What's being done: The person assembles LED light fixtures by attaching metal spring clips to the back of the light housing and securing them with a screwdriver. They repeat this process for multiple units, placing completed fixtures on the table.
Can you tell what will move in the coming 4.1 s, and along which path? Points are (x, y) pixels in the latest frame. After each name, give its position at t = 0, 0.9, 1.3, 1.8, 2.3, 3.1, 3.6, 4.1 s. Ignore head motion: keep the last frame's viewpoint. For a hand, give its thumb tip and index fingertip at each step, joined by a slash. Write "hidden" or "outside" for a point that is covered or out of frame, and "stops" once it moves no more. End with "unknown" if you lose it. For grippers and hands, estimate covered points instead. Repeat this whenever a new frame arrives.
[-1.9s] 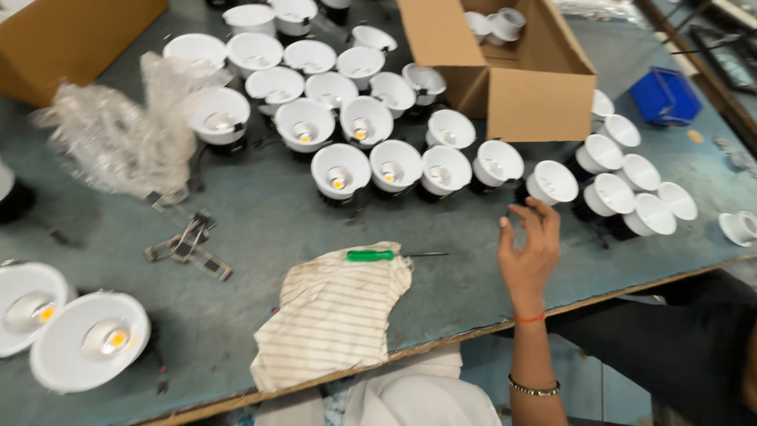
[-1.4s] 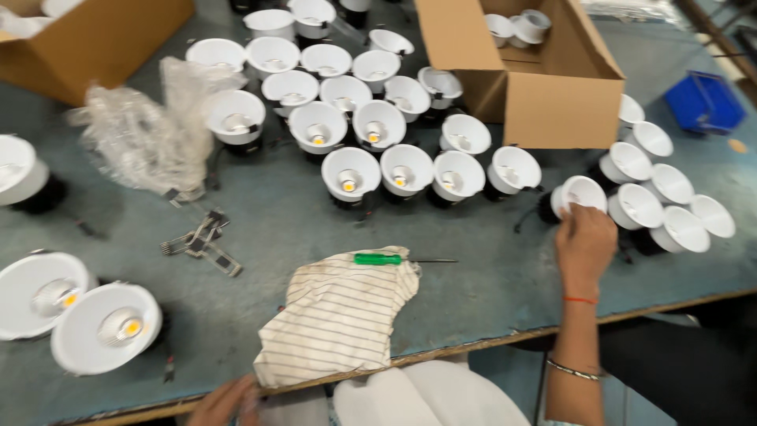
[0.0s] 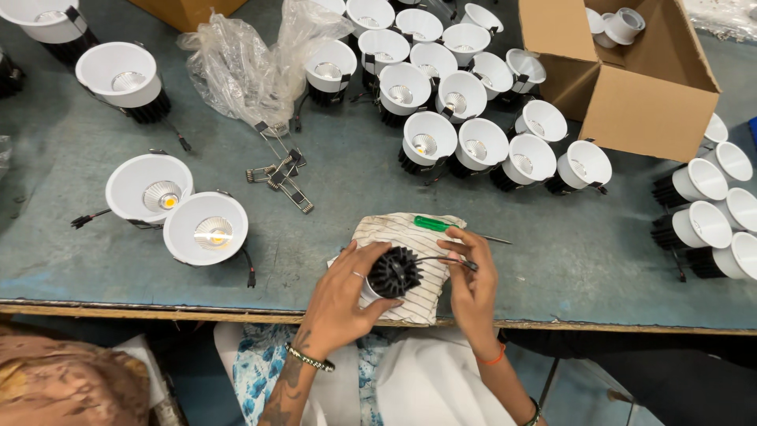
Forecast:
metal spring clip with black tip: (272, 141) (293, 155) (304, 162) (367, 267) (415, 317) (416, 339) (414, 319) (422, 329)
left hand: (397, 303)/(385, 245) (324, 193)/(306, 156) (323, 194)/(321, 181) (389, 269)/(393, 221) (426, 329)/(431, 291) (424, 349)/(417, 322) (420, 339)/(415, 319) (423, 344)/(419, 313)
right hand: (450, 256)/(449, 232) (458, 256)/(451, 251) (457, 257)/(450, 253) (466, 291)/(469, 281) (432, 312)/(432, 306) (427, 338)/(417, 327) (430, 325)/(420, 307) (436, 323)/(425, 319)

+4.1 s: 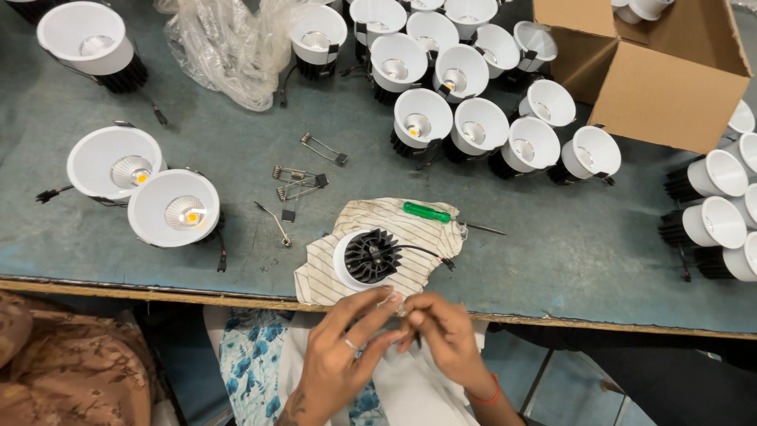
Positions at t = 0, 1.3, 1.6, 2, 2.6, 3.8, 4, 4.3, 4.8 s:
metal spring clip with black tip: (405, 317) (399, 348) (402, 338) (409, 329) (407, 319) (410, 272) (407, 272) (407, 267) (401, 268)
left hand: (398, 336)/(395, 303) (398, 321)/(396, 317) (394, 323)/(394, 316) (374, 322)/(369, 330) (376, 294)/(403, 233) (413, 298)/(392, 245) (415, 292)/(389, 245) (416, 282)/(392, 245) (406, 272)/(390, 252)
right hand: (418, 312)/(407, 308) (398, 335)/(408, 322) (399, 329)/(400, 309) (412, 319)/(412, 304) (410, 308)/(412, 293) (413, 274)/(411, 262) (411, 274)/(409, 262) (414, 270)/(413, 260) (411, 275)/(412, 268)

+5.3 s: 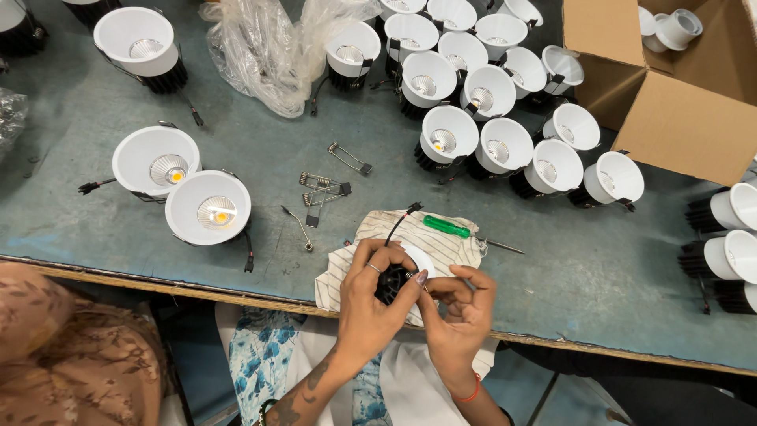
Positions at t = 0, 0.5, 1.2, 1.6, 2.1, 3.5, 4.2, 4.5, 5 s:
white LED light fixture with black heat sink: (399, 277) (397, 275) (400, 271) (400, 271) (403, 274) (396, 284) (393, 286) (399, 292) (411, 294)
metal spring clip with black tip: (420, 283) (422, 286) (414, 282) (416, 274) (418, 275) (415, 303) (416, 297) (411, 292) (419, 293)
left hand: (420, 277)/(407, 267) (424, 282)/(405, 265) (410, 269)/(403, 257) (413, 268)/(403, 252) (414, 270)/(406, 255) (395, 280)/(406, 266) (400, 282)/(407, 270) (401, 280)/(409, 269) (413, 277)/(426, 264)
right hand: (419, 291)/(451, 268) (422, 291)/(442, 271) (417, 291)/(442, 268) (395, 324)/(429, 279) (420, 304)/(429, 272) (396, 299)/(422, 302) (413, 292)/(428, 294) (418, 297)/(432, 295) (427, 301)/(437, 297)

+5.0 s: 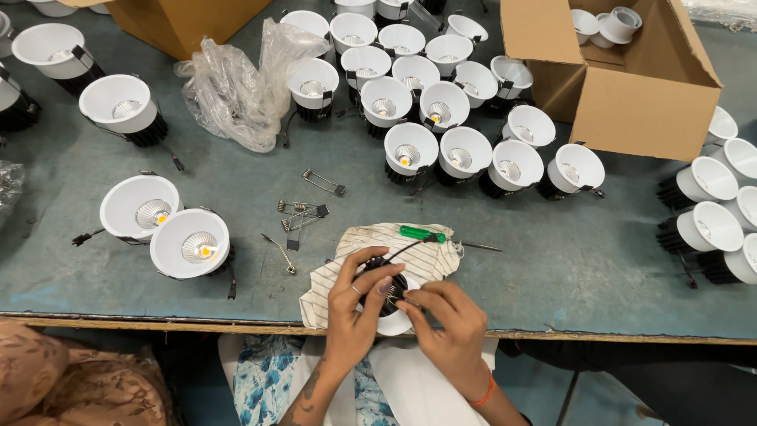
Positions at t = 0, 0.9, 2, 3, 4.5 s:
green-handled screwdriver: (444, 239) (444, 239) (444, 239) (443, 235) (492, 366)
metal spring clip with black tip: (395, 296) (396, 315) (390, 321) (387, 313) (394, 317)
left hand: (386, 281)/(398, 268) (403, 299)/(412, 279) (399, 326)/(398, 305) (404, 315)/(400, 292) (411, 321)/(403, 298)
right hand: (403, 303)/(412, 297) (396, 318)/(398, 323) (399, 330)/(399, 334) (412, 230)/(413, 215) (567, 399)/(520, 406)

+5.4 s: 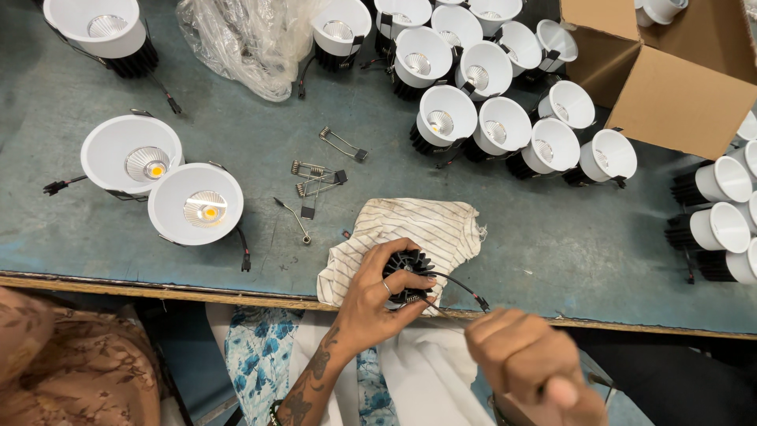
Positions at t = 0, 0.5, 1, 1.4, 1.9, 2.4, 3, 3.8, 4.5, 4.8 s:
white LED light fixture with black heat sink: (403, 278) (402, 279) (403, 280) (402, 278) (402, 279) (403, 280) (404, 279) (405, 265) (419, 282) (410, 284)
green-handled screwdriver: (494, 348) (474, 277) (453, 276) (468, 304) (490, 356) (465, 264) (619, 298) (486, 239) stops
left hand: (427, 304)/(426, 281) (428, 304)/(422, 281) (426, 303)/(419, 275) (424, 301)/(418, 278) (425, 300)/(420, 280) (427, 303)/(421, 279) (425, 305)/(427, 279) (435, 289)/(394, 236) (432, 308)/(406, 242) (419, 306)/(403, 251)
right hand: (564, 386)/(539, 392) (505, 229)/(518, 285) (464, 218)/(484, 280) (511, 291)/(506, 328) (565, 394)/(537, 408) (499, 204)/(500, 272) (682, 263)/(625, 310) (440, 228)/(450, 223) stops

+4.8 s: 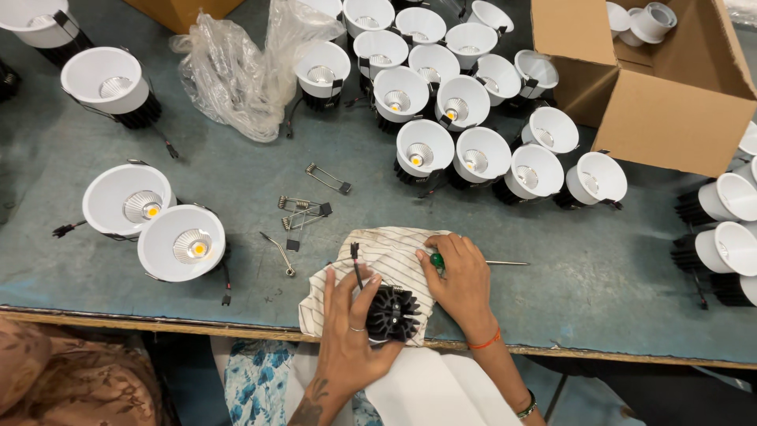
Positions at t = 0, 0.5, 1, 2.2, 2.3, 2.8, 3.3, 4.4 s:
white LED light fixture with black heat sink: (388, 314) (396, 291) (390, 291) (390, 291) (390, 291) (390, 291) (390, 291) (404, 308)
green-handled screwdriver: (464, 262) (464, 264) (471, 252) (479, 257) stops
metal spring clip with black tip: (279, 252) (279, 252) (278, 252) (397, 362) (397, 350) (413, 358) (406, 367) (434, 362)
left hand: (401, 335)/(376, 281) (410, 319)/(389, 264) (294, 281)/(277, 272) (389, 374)/(378, 372) (387, 364)/(382, 352) (402, 369)/(396, 350) (399, 365)/(396, 359) (401, 350)/(416, 288)
right hand: (419, 254)/(430, 248) (419, 254)/(430, 249) (437, 249)/(443, 231) (413, 351)/(403, 338) (411, 351)/(404, 343) (419, 352)/(412, 346) (408, 369)/(407, 358) (440, 350)/(440, 337)

